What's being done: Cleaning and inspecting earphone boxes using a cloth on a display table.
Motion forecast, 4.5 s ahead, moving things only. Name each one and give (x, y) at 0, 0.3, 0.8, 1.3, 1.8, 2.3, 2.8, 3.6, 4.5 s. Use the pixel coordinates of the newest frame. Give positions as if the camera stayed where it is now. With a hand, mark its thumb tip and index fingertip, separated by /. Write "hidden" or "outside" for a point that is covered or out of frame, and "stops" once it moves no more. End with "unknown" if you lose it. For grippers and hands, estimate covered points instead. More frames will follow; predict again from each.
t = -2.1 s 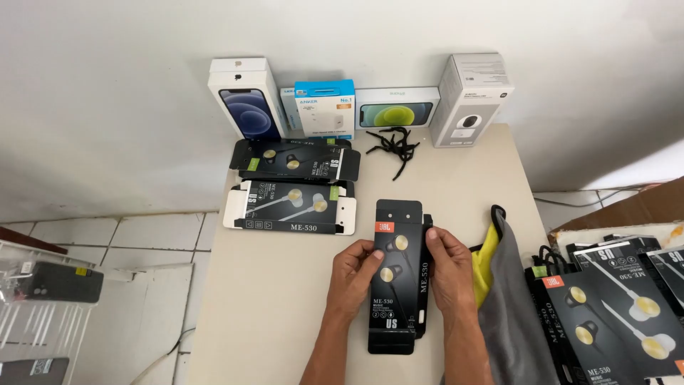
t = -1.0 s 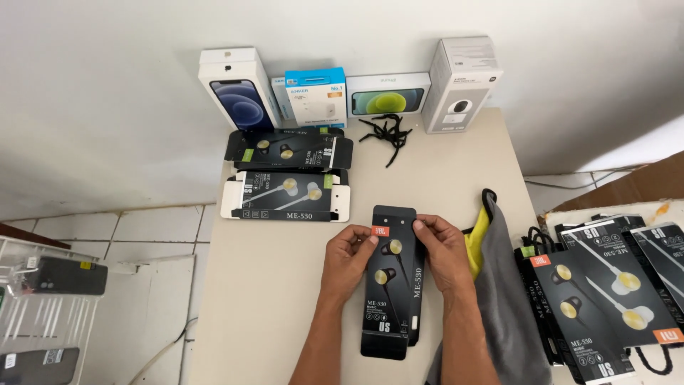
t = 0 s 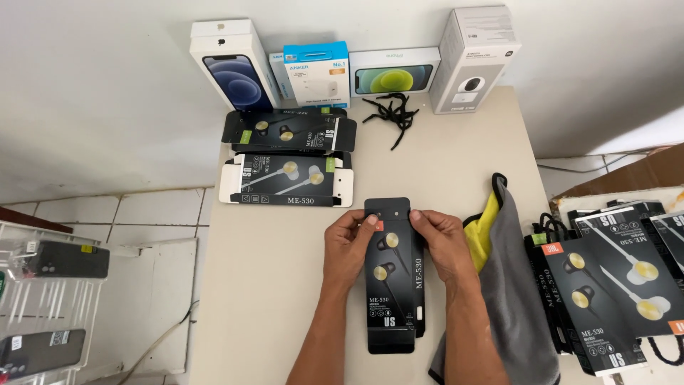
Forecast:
flattened JBL earphone box with open flaps: (393, 275) (396, 285) (401, 287) (398, 263) (400, 265) (405, 259) (409, 190) (378, 180) (392, 180)
left hand: (373, 217)/(379, 219) (385, 223)/(389, 228) (380, 222)/(383, 223) (377, 216)/(378, 215) (388, 230)/(386, 227) (405, 250)/(398, 250) (390, 231)/(388, 222) (389, 228)/(384, 217) (371, 222)/(385, 220)
right hand: (409, 209)/(403, 217) (409, 212)/(409, 205) (402, 212)/(402, 208) (404, 217)/(406, 219) (426, 208)/(426, 201) (440, 201)/(440, 199) (422, 215)/(423, 216) (424, 222)/(390, 216) (412, 213)/(414, 209)

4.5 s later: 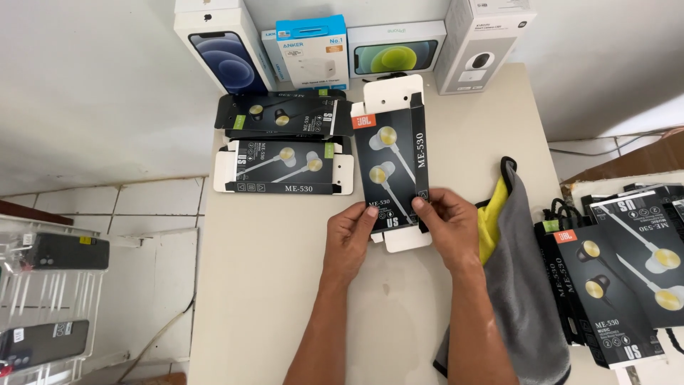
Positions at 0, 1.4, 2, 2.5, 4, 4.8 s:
flattened JBL earphone box with open flaps: (393, 166) (398, 200) (414, 235) (402, 259) (405, 237) (376, 190)
left hand: (371, 210)/(386, 208) (386, 210)/(389, 224) (401, 229)/(401, 240) (370, 207)/(374, 225) (391, 224)/(387, 236) (360, 200)/(363, 200)
right hand: (414, 200)/(416, 196) (400, 208)/(402, 215) (428, 189)/(421, 211) (391, 221)/(395, 223) (459, 187)/(445, 207) (388, 228)/(393, 230)

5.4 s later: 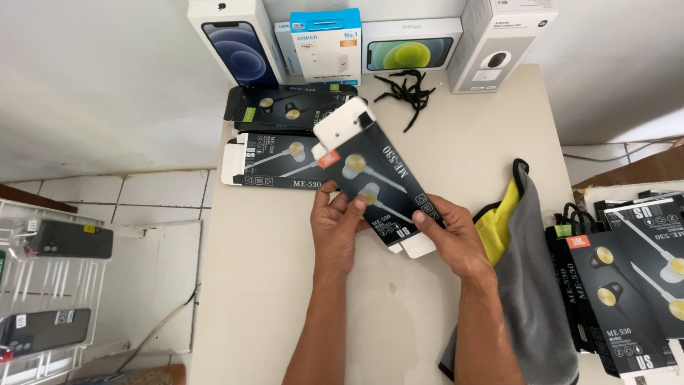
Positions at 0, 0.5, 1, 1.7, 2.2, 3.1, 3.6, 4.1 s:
flattened JBL earphone box with open flaps: (378, 180) (397, 187) (410, 199) (406, 217) (397, 222) (402, 207) (409, 202) (400, 210)
left hand: (363, 197)/(347, 182) (378, 209)/(370, 190) (343, 205)/(386, 199) (387, 218)/(388, 216) (383, 211)/(374, 219) (390, 211)/(384, 228) (381, 209)/(392, 225) (407, 226)/(396, 189)
right hand: (409, 211)/(404, 201) (414, 207)/(409, 196) (432, 205)/(423, 192) (416, 214)/(388, 228) (426, 205)/(414, 199) (423, 198)/(419, 201) (433, 194)/(426, 193) (424, 202)/(401, 199)

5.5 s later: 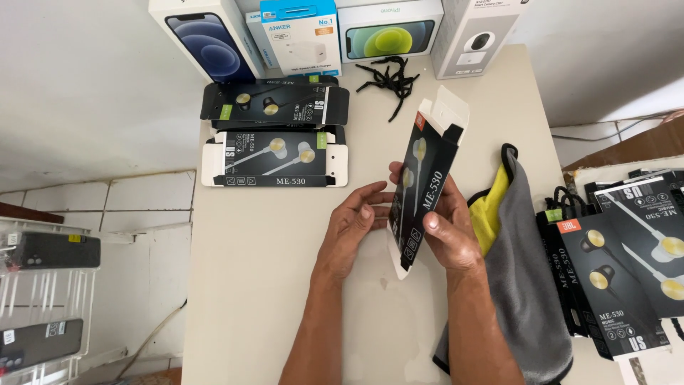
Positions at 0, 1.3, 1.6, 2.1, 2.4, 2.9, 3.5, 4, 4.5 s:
flattened JBL earphone box with open flaps: (425, 186) (385, 197) (385, 202) (396, 195) (401, 196) (411, 207) (312, 172) (274, 181) (253, 168)
left hand: (372, 204)/(388, 181) (357, 207)/(386, 191) (360, 197)/(400, 199) (385, 229)/(403, 190) (393, 242)/(403, 190) (383, 237)/(404, 224) (313, 181)/(333, 185) (284, 185)/(246, 175) (310, 183)/(263, 178)
right hand: (428, 225)/(415, 169) (411, 192)/(395, 184) (409, 190)/(396, 191) (422, 196)/(410, 164) (418, 219)/(409, 162) (428, 179)/(425, 171) (374, 218)/(375, 192) (352, 186)/(356, 166) (329, 152)/(339, 129)

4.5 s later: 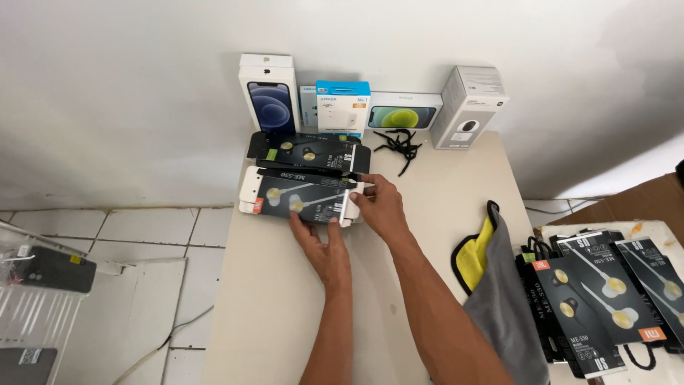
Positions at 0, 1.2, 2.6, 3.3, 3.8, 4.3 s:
left hand: (338, 218)/(296, 212) (340, 227)/(304, 208) (372, 338)/(371, 317) (369, 342)/(371, 320) (364, 329)/(365, 313) (373, 335)/(375, 319)
right hand: (353, 196)/(362, 179) (391, 338)/(389, 319) (386, 338)/(387, 320) unknown

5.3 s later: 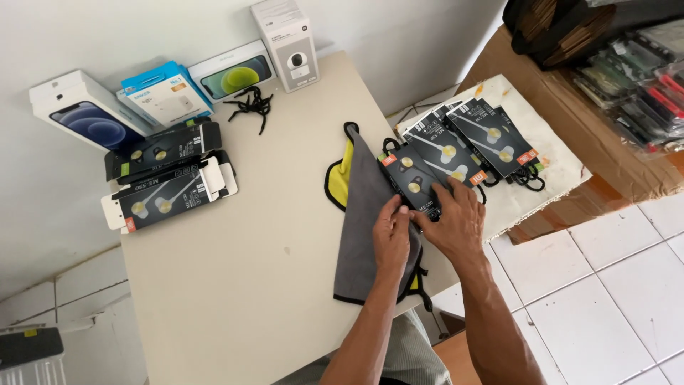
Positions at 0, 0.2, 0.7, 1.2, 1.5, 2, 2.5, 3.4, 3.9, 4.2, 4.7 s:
black JBL earphone box with cord loop: (418, 186) (419, 185) (392, 182) (286, 226) (284, 226) (282, 228) (279, 226) (282, 232) (281, 235) stops
left hand: (403, 209)/(397, 196) (406, 206)/(402, 196) (381, 198)/(373, 186) (278, 228)/(265, 217) (267, 233)/(258, 219) (264, 233)/(258, 218) (262, 230)/(257, 218) (269, 241)/(261, 223) (267, 244)/(260, 226) stops
right hand: (411, 215)/(435, 188) (413, 211)/(433, 187) (389, 211)/(407, 183) (304, 239)/(313, 205) (299, 221)/(303, 200) (292, 196)/(288, 190) (288, 202)/(283, 193) (293, 253)/(303, 217) stops

